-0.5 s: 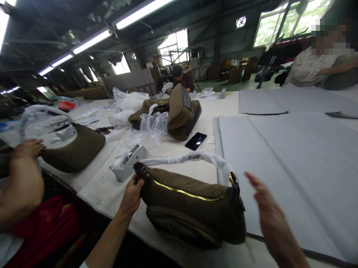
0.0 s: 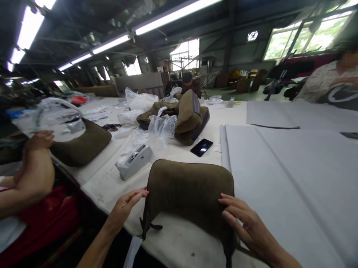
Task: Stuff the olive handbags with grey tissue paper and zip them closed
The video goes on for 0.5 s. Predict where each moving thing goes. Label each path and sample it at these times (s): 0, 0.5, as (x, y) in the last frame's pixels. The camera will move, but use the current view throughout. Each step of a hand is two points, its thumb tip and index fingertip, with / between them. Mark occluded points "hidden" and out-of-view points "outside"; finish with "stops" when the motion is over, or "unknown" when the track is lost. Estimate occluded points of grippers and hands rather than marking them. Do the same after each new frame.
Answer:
left hand: (141, 194)/(146, 197) (173, 176)/(170, 163)
right hand: (226, 213)/(223, 218) (199, 181)/(199, 168)

